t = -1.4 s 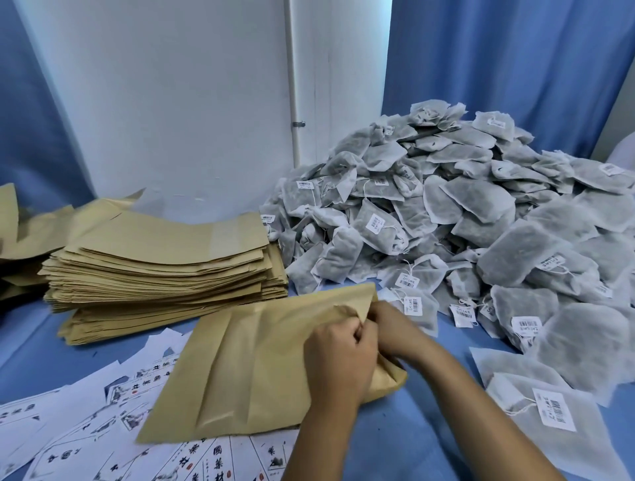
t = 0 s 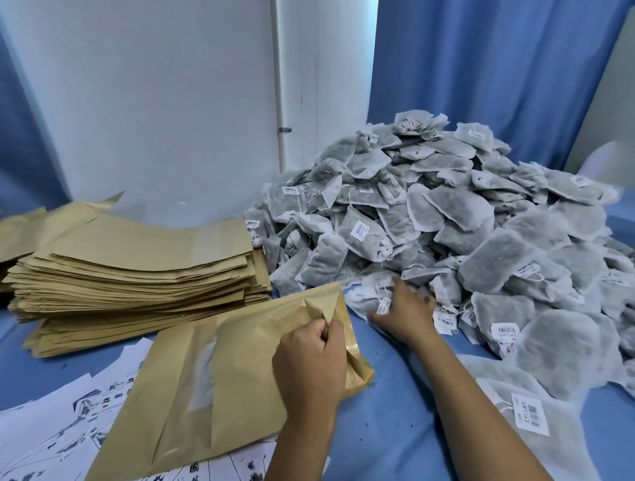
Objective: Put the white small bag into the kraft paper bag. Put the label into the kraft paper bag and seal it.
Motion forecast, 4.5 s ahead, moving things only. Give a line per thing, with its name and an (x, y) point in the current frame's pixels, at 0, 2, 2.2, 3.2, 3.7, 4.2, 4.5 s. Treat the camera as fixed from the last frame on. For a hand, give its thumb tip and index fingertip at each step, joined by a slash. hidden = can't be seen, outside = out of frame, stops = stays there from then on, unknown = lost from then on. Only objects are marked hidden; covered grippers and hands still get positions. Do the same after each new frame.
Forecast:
kraft paper bag with window: (233, 382) (46, 432) (22, 446) (61, 437) (56, 445) (95, 446) (113, 310)
left hand: (331, 323)/(321, 357) (163, 313)/(155, 335) (142, 340)/(140, 375) (174, 381)/(143, 427) (179, 390)/(143, 435) (229, 422)/(207, 445) (264, 396)/(260, 413)
right hand: (368, 309)/(391, 282) (199, 335)/(193, 362) (201, 359)/(215, 380) (291, 327)/(282, 329) (171, 425)/(152, 448) (225, 360)/(215, 367) (272, 309)/(255, 303)

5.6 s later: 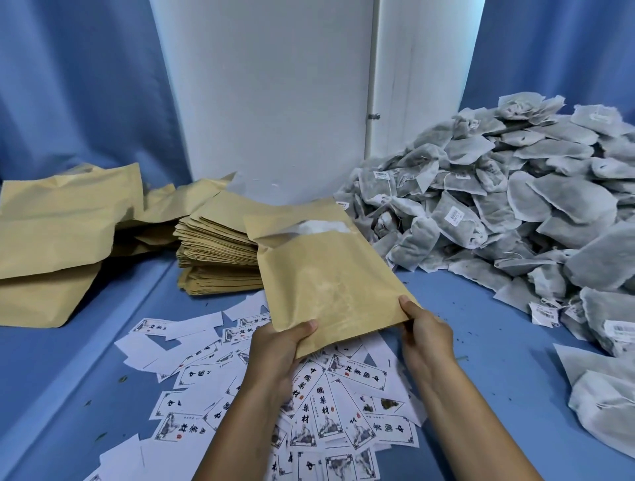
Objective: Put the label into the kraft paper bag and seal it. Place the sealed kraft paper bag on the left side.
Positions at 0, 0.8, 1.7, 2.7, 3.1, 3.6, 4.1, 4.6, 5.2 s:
kraft paper bag with window: (322, 273) (319, 272) (324, 273) (330, 274) (329, 273) (333, 274) (326, 242) (148, 266) (104, 199)
left hand: (316, 326)/(305, 321) (309, 319)/(302, 312) (319, 326)/(311, 321) (324, 334)/(326, 344) (321, 335)/(321, 346) (319, 342)/(316, 353) (272, 291)/(269, 276) (17, 362)/(26, 344) (126, 268)/(115, 256)
right hand: (398, 300)/(401, 308) (367, 306)/(375, 313) (345, 315)/(353, 320) (333, 324)/(341, 328) (363, 305)/(371, 309) (404, 290)/(407, 299) (378, 296)/(373, 286) (168, 330)/(173, 308) (225, 246)/(260, 226)

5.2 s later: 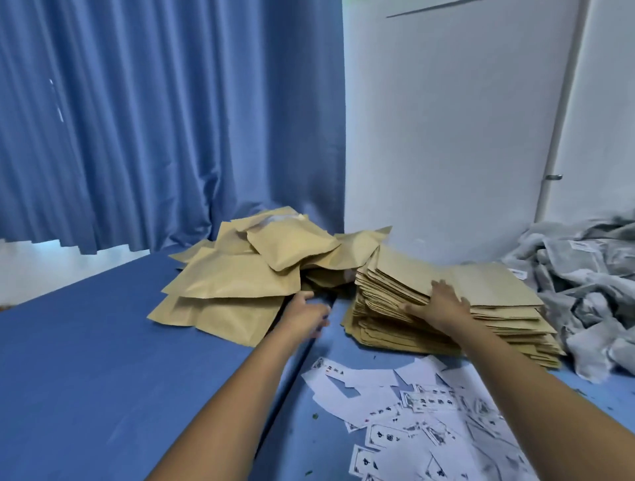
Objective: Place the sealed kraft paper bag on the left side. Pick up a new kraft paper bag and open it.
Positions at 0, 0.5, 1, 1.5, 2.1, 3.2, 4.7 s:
kraft paper bag: (456, 280) (468, 295) (533, 314) (578, 303) (577, 299) outside (600, 464)
kraft paper bag: hidden hidden (385, 293) (406, 278) hidden (495, 288) (495, 288)
left hand: (323, 308)/(311, 294) (388, 311)/(387, 319) (407, 315)/(397, 323) (383, 274)/(377, 279) (487, 245)/(466, 221) (594, 409)/(596, 439) (624, 452)/(609, 468)
right hand: (401, 302)/(432, 285) (460, 353)/(451, 352) (470, 345)/(455, 330) (522, 315)/(531, 323) (544, 328)/(530, 310) outside (623, 455)/(616, 456)

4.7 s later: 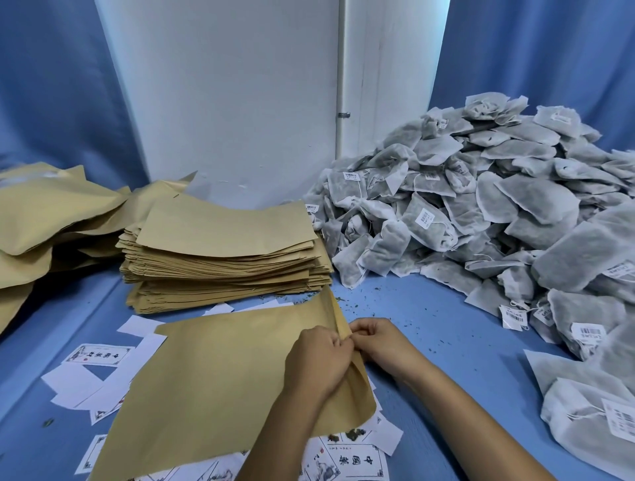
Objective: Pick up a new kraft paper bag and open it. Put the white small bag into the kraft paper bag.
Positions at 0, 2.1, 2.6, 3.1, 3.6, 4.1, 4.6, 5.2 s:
kraft paper bag: (238, 387) (208, 322) (249, 318) (227, 292) (309, 262) (307, 244) (308, 242) (255, 328)
bunch of small white sachets: hidden hidden hidden hidden hidden hidden (424, 227) (414, 260)
left hand: (346, 340)/(331, 358) (354, 283)/(344, 310) (326, 231)/(328, 258) (326, 187)/(326, 195) (394, 207)/(392, 205) (385, 202)/(387, 199) (383, 182)/(384, 181) (351, 266)/(348, 281)

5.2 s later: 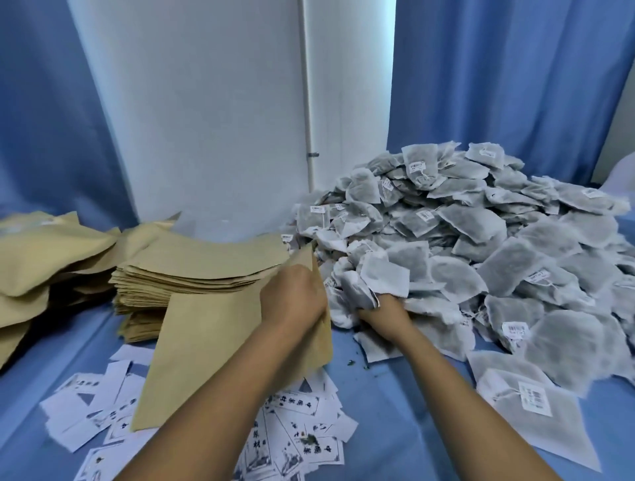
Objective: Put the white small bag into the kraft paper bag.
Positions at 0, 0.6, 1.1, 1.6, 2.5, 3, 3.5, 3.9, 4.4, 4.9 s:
kraft paper bag: (228, 342) (211, 377) (199, 384) (166, 371) (193, 362) (215, 352) (186, 362) stops
bunch of small white sachets: (369, 278) (337, 288) (327, 307) (309, 312) (299, 322) hidden hidden hidden hidden hidden
small white sachets with barcode tags: hidden hidden hidden (336, 297) (336, 297) (336, 297) (336, 297) (361, 293) (348, 300) (341, 303)
left hand: (308, 285)/(304, 298) (294, 341)/(287, 352) (286, 342)/(282, 357) (277, 331)/(265, 348) (282, 329)/(266, 345) (308, 339)/(299, 357) (259, 323)/(259, 347) (266, 335)/(258, 348) (266, 335)/(255, 348) (273, 335)/(262, 350)
right hand: (359, 313)/(358, 299) (330, 290)/(322, 279) (317, 314)/(314, 304) (291, 333)/(288, 330) (291, 339)/(293, 343) unknown

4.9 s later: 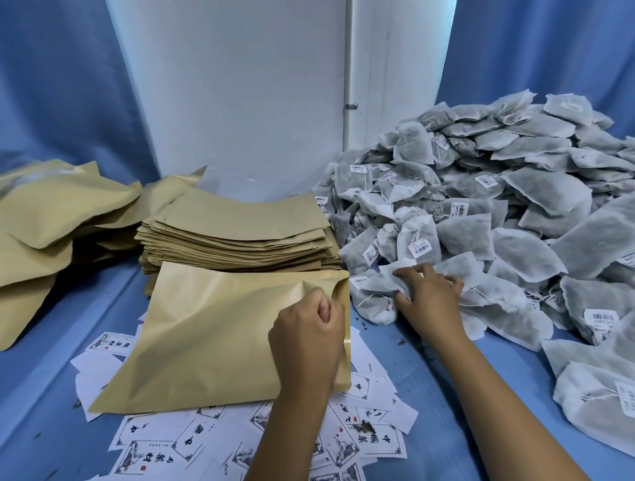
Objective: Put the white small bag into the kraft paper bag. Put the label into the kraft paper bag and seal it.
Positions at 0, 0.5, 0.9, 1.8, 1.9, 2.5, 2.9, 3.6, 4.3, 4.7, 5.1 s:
kraft paper bag: (226, 335) (226, 336) (234, 336) (239, 338) (232, 339) (203, 344) (204, 346) (209, 338) stops
small white sachet: hidden hidden (377, 300) (377, 300) (377, 300) (351, 277) (335, 330) (368, 325) hidden hidden hidden
white printed label: hidden hidden hidden hidden hidden (344, 384) (344, 384) (344, 384) (344, 384) (349, 381) (368, 318)
left hand: (322, 308)/(315, 325) (329, 295)/(322, 274) (343, 296)/(345, 282) (329, 287)/(340, 260) (319, 284)/(327, 261) (292, 283)/(300, 267) (295, 284)/(302, 266) (286, 284)/(292, 264) (281, 284)/(285, 268) (284, 282)/(288, 270) (285, 281)/(292, 271)
right hand: (392, 291)/(398, 268) (389, 274)/(392, 273) (324, 315)/(321, 323) (366, 309)/(360, 315) (390, 289)/(378, 290) (372, 276)/(371, 277) (329, 313)/(325, 312) (374, 303)/(356, 297) (350, 350)/(360, 339) (342, 384)/(350, 368) (358, 324)/(368, 334)

